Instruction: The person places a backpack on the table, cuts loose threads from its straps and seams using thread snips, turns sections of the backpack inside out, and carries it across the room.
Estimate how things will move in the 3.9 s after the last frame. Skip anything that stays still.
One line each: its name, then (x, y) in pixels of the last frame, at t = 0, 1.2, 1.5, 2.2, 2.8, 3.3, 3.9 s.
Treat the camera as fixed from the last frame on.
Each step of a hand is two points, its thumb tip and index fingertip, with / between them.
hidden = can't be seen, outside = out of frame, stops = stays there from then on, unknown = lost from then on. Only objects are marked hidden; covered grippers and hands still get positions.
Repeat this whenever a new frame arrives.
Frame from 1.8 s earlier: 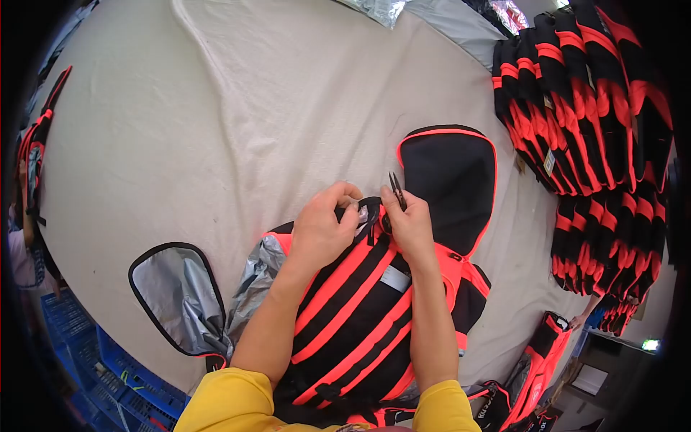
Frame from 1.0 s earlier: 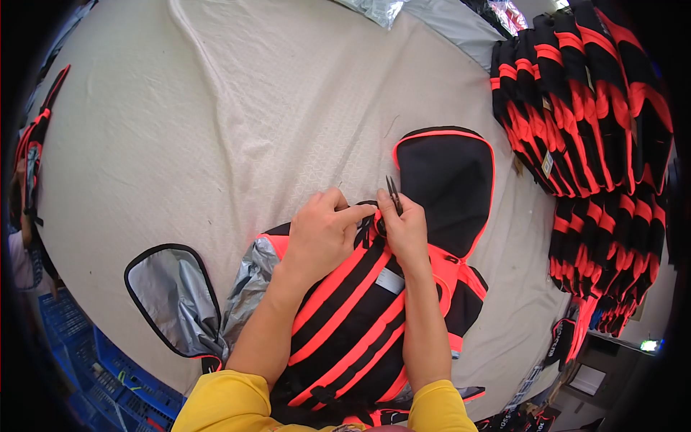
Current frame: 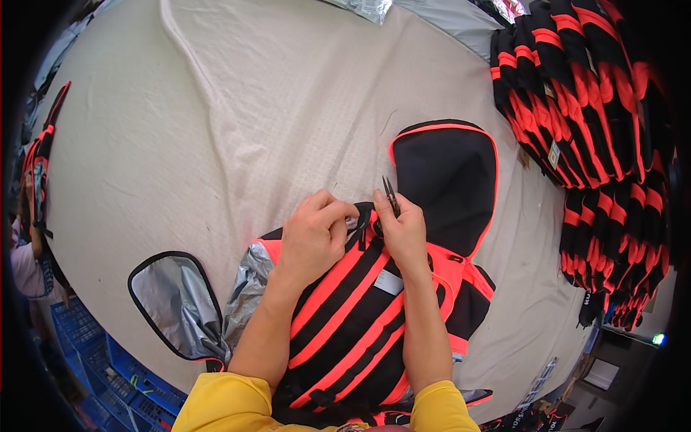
black thread snips: (391, 197) (389, 203) (389, 203) (393, 207) (380, 214) stops
right hand: (378, 192)/(381, 215) (379, 196)/(380, 215) (379, 197)/(380, 216) (394, 215)/(404, 208) (383, 223)/(393, 209) (379, 218)/(389, 207) (383, 217)/(390, 207)

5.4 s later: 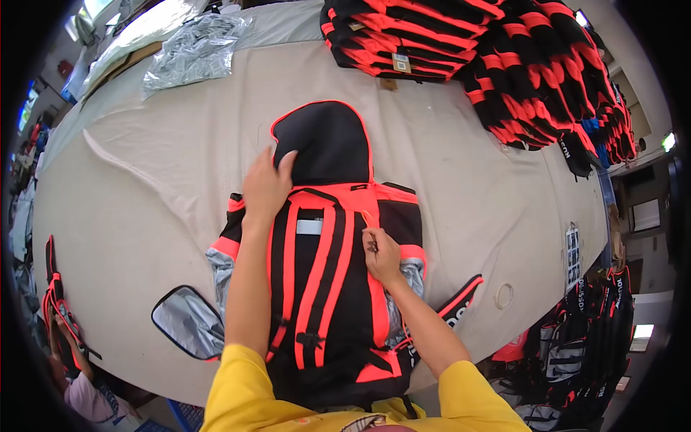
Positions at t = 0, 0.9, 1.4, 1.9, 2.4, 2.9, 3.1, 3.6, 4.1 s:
black and neon red backpack: (324, 281) (325, 323) (320, 309) stops
black thread snips: (373, 244) (447, 314) (474, 338) stops
left hand: (285, 160)/(268, 157) (336, 354)/(355, 351) (307, 352)/(321, 336) unknown
right hand: (365, 237)/(368, 232) (577, 392)/(572, 383) (497, 330)/(503, 324) unknown

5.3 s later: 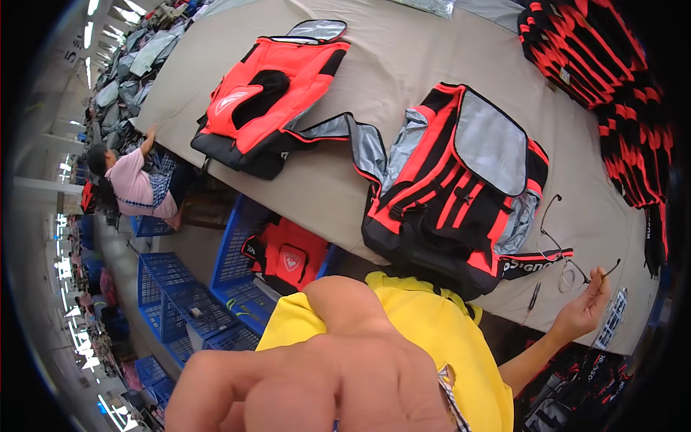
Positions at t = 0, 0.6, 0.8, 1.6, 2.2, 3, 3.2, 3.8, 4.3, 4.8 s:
thin-framed eyeglasses: (561, 259) (561, 257) (561, 258) (559, 258) (555, 270) (568, 328) (563, 334) (559, 329) (560, 314) (564, 303)
left hand: outside outside outside (391, 247)/(385, 234) (371, 301)/(358, 295) outside unknown
right hand: (597, 280)/(602, 269) (596, 279)/(600, 269) (596, 279)/(600, 270) (592, 275)/(595, 267) (591, 284)/(595, 273) (588, 346)/(592, 338) (582, 354)/(588, 347) (580, 351)/(586, 342) (586, 335)/(591, 325) (590, 325)/(595, 316)

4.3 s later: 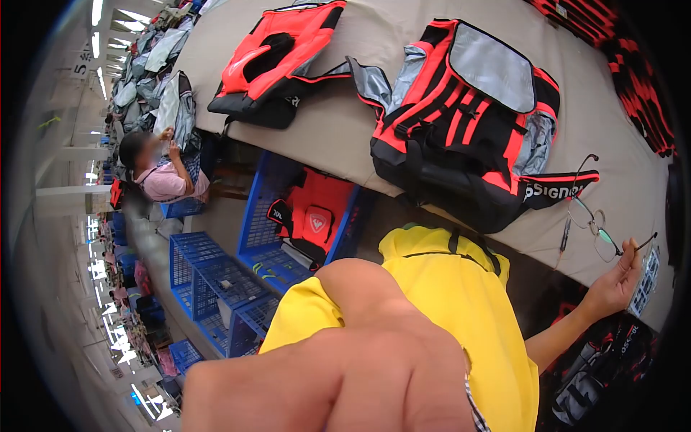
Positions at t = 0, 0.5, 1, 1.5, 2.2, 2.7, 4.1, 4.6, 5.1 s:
thin-framed eyeglasses: (594, 227) (595, 210) (597, 215) (600, 220) (583, 176) (588, 216) (603, 373) hidden hidden
left hand: outside outside (321, 123)/(356, 121) (624, 289)/(624, 348) (545, 113)/(604, 186) (455, 156)/(466, 163) outside unknown
right hand: (628, 252)/(632, 241) (631, 236)/(634, 225) (629, 241)/(633, 233) (634, 243)/(635, 239) (633, 228)/(633, 222) (625, 236)/(626, 230) unknown

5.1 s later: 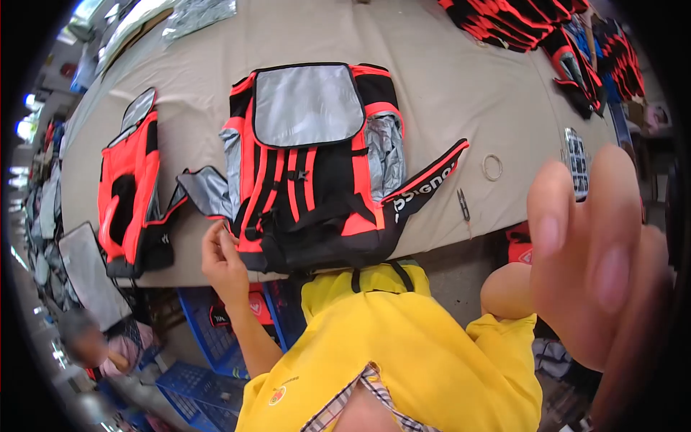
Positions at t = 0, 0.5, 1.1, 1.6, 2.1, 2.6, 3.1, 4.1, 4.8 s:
black and neon red backpack: (311, 167) (311, 167) (311, 167) (311, 167) (311, 162) (337, 147) (315, 171) (307, 176) (306, 187)
black thread snips: (463, 204) (463, 204) (463, 204) (463, 204) (463, 204) (463, 204) (463, 204) (463, 204) (465, 183)
left hand: (223, 234)/(221, 223) (247, 175)/(246, 167) (283, 132)/(274, 118) (279, 139)/(276, 122) (275, 132)/(270, 118) (196, 117)/(202, 104) (224, 174)/(219, 167) (244, 153)/(238, 154) (248, 153)/(243, 154)

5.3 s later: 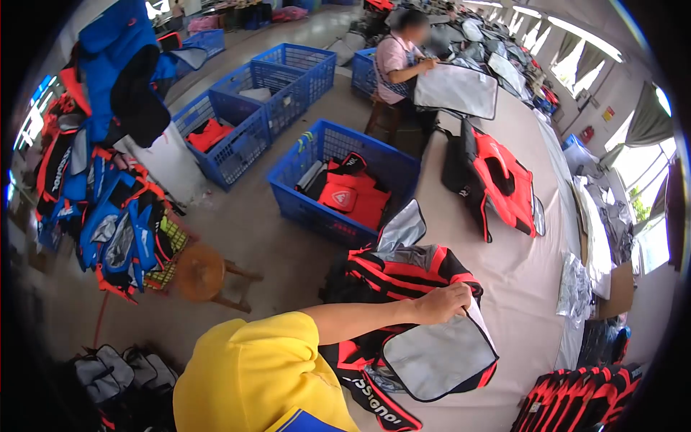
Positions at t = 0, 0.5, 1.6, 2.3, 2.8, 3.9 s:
black and neon red backpack: (408, 319) (301, 276) (239, 112) (212, 55) (245, 56) hidden
left hand: (462, 317)/(463, 309) (347, 273)/(338, 257) (208, 86)/(212, 97) (215, 33)/(221, 40) (202, 19)/(211, 23) unknown
right hand: (407, 423)/(402, 425) (459, 393)/(457, 387) (360, 142)/(349, 152) (313, 168)/(310, 180) (314, 141)/(311, 151) unknown

